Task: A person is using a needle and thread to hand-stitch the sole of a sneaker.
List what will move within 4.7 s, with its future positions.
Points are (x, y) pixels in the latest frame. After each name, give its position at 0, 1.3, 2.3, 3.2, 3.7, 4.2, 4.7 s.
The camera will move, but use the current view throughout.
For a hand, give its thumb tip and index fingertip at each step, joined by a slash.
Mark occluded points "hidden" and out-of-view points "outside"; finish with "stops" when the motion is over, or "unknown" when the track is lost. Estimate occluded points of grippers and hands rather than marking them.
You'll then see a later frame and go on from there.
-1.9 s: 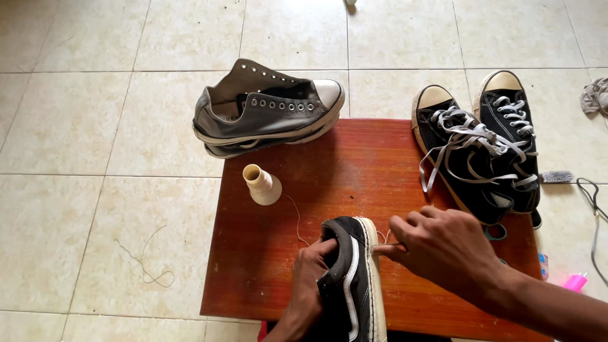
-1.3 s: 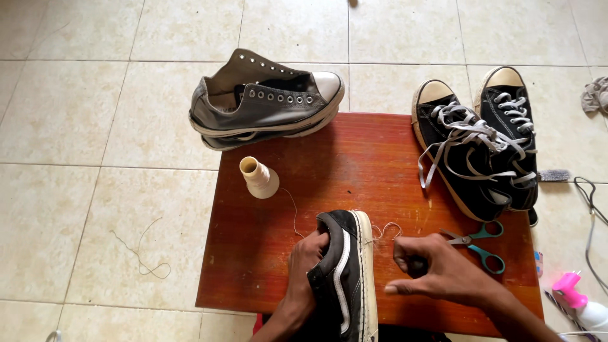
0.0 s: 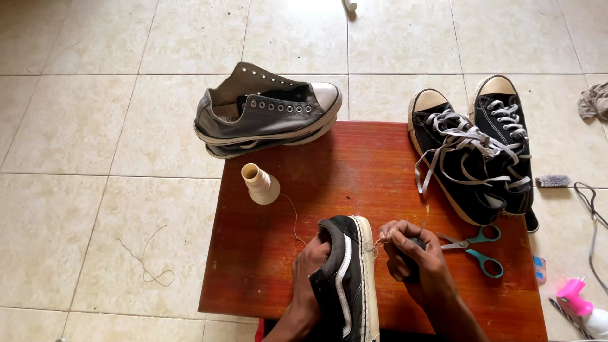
stitching awl with black handle: (410, 253) (401, 261) (445, 213) (409, 250) (410, 263) (418, 261) (401, 252)
white stitching thread: (378, 242) (387, 242) (385, 233) (375, 243) (376, 246) (379, 252) (301, 252)
left hand: (349, 261)/(334, 265) (347, 258)/(333, 264) (341, 259)/(327, 266) (336, 259)/(324, 265) (339, 263)/(323, 265) (292, 244)/(282, 263) (291, 246)/(278, 228)
right hand: (396, 234)/(387, 239) (383, 260)/(379, 243) (412, 203)/(420, 199) (380, 243)/(382, 244) (392, 242)/(388, 251) (400, 242)/(396, 252) (372, 246)/(367, 254)

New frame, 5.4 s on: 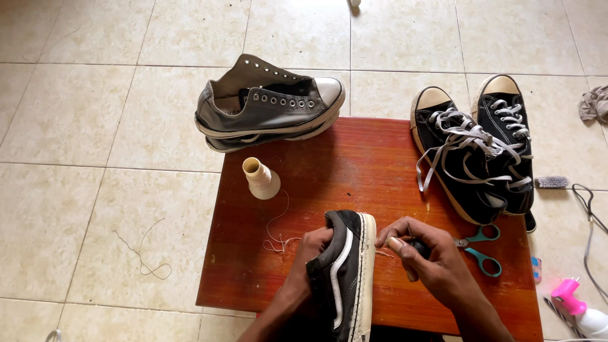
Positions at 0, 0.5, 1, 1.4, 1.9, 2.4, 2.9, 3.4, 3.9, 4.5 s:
black sneaker with white side stripe: (344, 276) (341, 277) (346, 279) (348, 278) (336, 302) (336, 302) (336, 302) (341, 308) (337, 305) (334, 303)
stitching awl with black handle: (416, 249) (414, 251) (421, 253) (404, 254) (399, 275) (399, 296) (400, 297) (395, 293) (388, 290) (383, 283)
left hand: (345, 257)/(334, 256) (338, 262)/(328, 258) (347, 259)/(352, 244) (358, 267)/(363, 247) (350, 296)/(352, 274) (349, 297)/(345, 290) (350, 294)/(349, 287) (364, 300)/(371, 274) (359, 295)/(364, 267) (354, 290)/(358, 265)
right hand: (390, 240)/(382, 248) (391, 236)/(385, 244) (401, 235)/(393, 241) (369, 268)/(373, 213) (389, 278)/(381, 250) (384, 297)/(375, 285) (384, 296)/(375, 284) (383, 295)/(391, 292) (375, 288)/(374, 288) (366, 282)/(375, 284)

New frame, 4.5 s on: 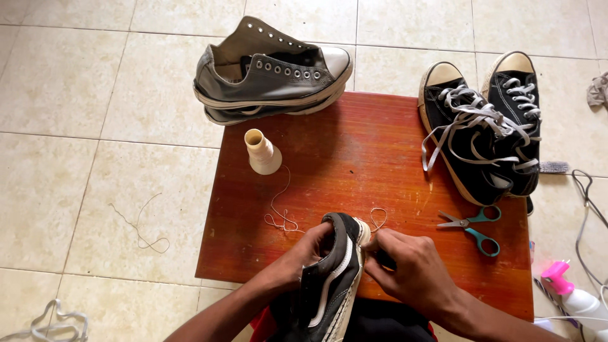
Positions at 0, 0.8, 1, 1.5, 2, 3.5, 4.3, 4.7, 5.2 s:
stitching awl with black handle: (384, 258) (377, 260) (384, 247) (398, 260) (398, 263) (379, 258) (399, 254) (408, 281) (403, 269)
white stitching thread: (282, 221) (282, 221) (282, 221) (282, 221) (280, 217) (293, 223) (294, 222) (296, 223) (373, 246)
left hand: (355, 264)/(360, 240) (356, 258)/(356, 241) (357, 267)/(360, 243) (339, 250)/(337, 246) (316, 277)/(317, 275) (345, 266)/(336, 257) (342, 254)/(335, 255) (336, 251)/(324, 255) (335, 250)/(322, 251)
right hand: (367, 257)/(376, 259) (368, 249)/(380, 261) (367, 256)/(367, 257) (381, 262)/(382, 262) (382, 263)/(382, 260) (380, 258)/(384, 255) (389, 255)/(423, 258) (373, 304)/(395, 287) (373, 254)/(380, 248)

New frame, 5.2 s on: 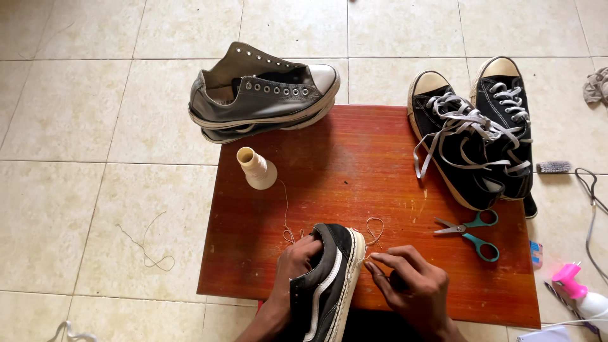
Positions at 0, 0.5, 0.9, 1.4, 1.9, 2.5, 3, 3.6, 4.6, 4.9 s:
stitching awl with black handle: (397, 279) (405, 278) (417, 270) (419, 277) (404, 277) (391, 272) (405, 270) (438, 203) (420, 260) (423, 261)
white stitching thread: (369, 256) (368, 262) (375, 260) (378, 267) (373, 254) (374, 238) (374, 249) (374, 237) (370, 260) (375, 264)
left hand: (331, 262)/(319, 264) (333, 265)/(322, 267) (334, 263)/(324, 267) (337, 265)/(327, 262) (336, 264)/(329, 262) (333, 262)/(321, 264) (335, 261)/(323, 263) (333, 263)/(321, 265) (334, 261)/(320, 263) (297, 243)/(289, 254)
right hand: (367, 264)/(374, 258) (384, 269)/(382, 272) (399, 259)/(395, 269) (394, 268)/(386, 271) (377, 262)/(376, 250) (373, 263)/(377, 248) (375, 263)/(380, 265) (408, 189)/(415, 182) (397, 257)/(401, 264) (396, 257)/(406, 265)

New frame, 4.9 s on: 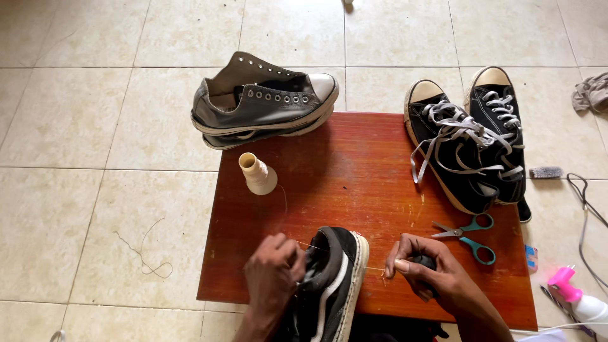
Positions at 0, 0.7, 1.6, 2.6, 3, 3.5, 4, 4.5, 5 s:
stitching awl with black handle: (423, 266) (417, 268) (418, 268) (398, 272) (399, 273) (395, 268) (394, 268) (389, 268) (386, 272)
white stitching thread: (375, 270) (262, 241) (262, 239) (257, 244) stops
left hand: (297, 249)/(290, 260) (339, 272)/(326, 270) (326, 271)/(314, 261) (342, 274)/(342, 269) (341, 273)/(337, 273) (344, 276)/(340, 277) (348, 275)/(347, 269) (351, 274)/(345, 272) (354, 270)/(340, 274)
right hand: (397, 262)/(406, 270) (384, 264)/(395, 275) (388, 266)/(394, 276) (378, 276)/(370, 264) (378, 274)/(369, 264) (376, 265)/(386, 267) (382, 268)/(383, 267) (382, 272)/(388, 267) (368, 273)/(380, 271)

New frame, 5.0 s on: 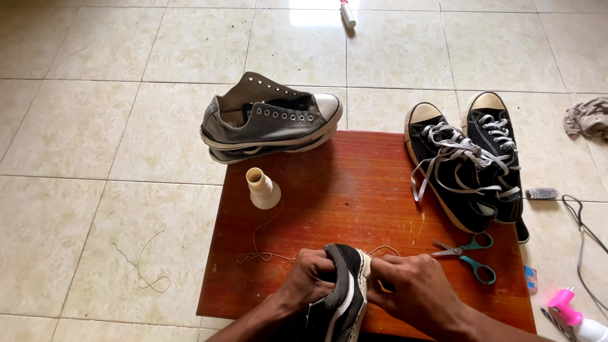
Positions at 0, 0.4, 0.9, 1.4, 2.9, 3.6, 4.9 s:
black sneaker with white side stripe: (341, 295) (341, 297) (348, 298) (349, 303) (343, 291) (341, 287) (329, 298)
stitching awl with black handle: (385, 284) (382, 283) (397, 288) (404, 298) (384, 289) hidden (410, 294)
white stitching thread: (260, 256) (260, 256) (260, 256) (264, 253) (284, 270) (283, 270) (383, 261)
left hand: (353, 282)/(340, 285) (355, 285)/(340, 288) (346, 279)/(336, 283) (332, 304)/(333, 304) (359, 287)/(355, 284) (341, 285)/(336, 280) (329, 283)/(322, 282)
right hand: (368, 285)/(379, 283) (364, 285)/(379, 283) (379, 292)/(386, 287) (386, 295)/(386, 294) (369, 292)/(379, 286) (377, 283)/(373, 271) (378, 317)/(397, 299)

